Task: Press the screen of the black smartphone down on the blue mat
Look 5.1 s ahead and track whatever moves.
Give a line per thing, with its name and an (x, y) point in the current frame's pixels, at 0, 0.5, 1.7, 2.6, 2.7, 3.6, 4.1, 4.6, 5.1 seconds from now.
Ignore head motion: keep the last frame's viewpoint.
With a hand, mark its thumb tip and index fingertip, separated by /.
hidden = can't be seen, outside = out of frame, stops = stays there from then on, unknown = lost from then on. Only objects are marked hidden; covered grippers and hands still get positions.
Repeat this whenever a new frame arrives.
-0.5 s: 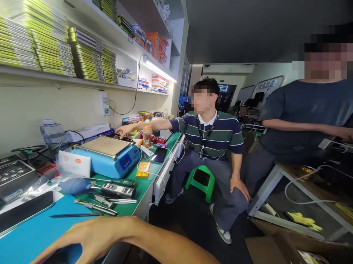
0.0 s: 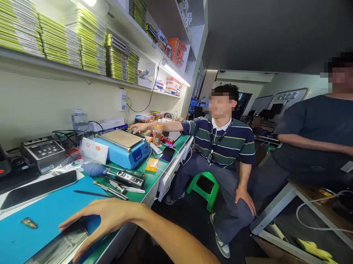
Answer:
black smartphone: (60, 248) outside outside outside outside outside outside outside outside
right hand: (67, 259)/(59, 231) (68, 263)/(56, 225) (67, 256)/(56, 221) (69, 253)/(58, 220) (69, 256)/(58, 221) outside/(79, 234) (86, 262)/(87, 230) (98, 247)/(89, 230) (85, 246)/(76, 239)

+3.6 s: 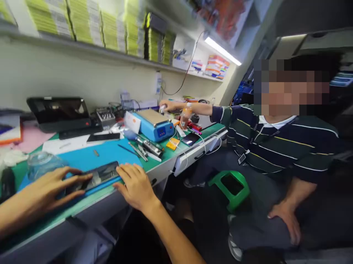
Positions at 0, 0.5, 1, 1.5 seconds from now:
left hand: (84, 191)/(94, 178) (87, 188)/(96, 173) (84, 191)/(89, 168) (86, 189)/(90, 166)
right hand: (115, 186)/(117, 170) (118, 185)/(121, 168) (126, 183)/(122, 169) (119, 177)/(115, 171)

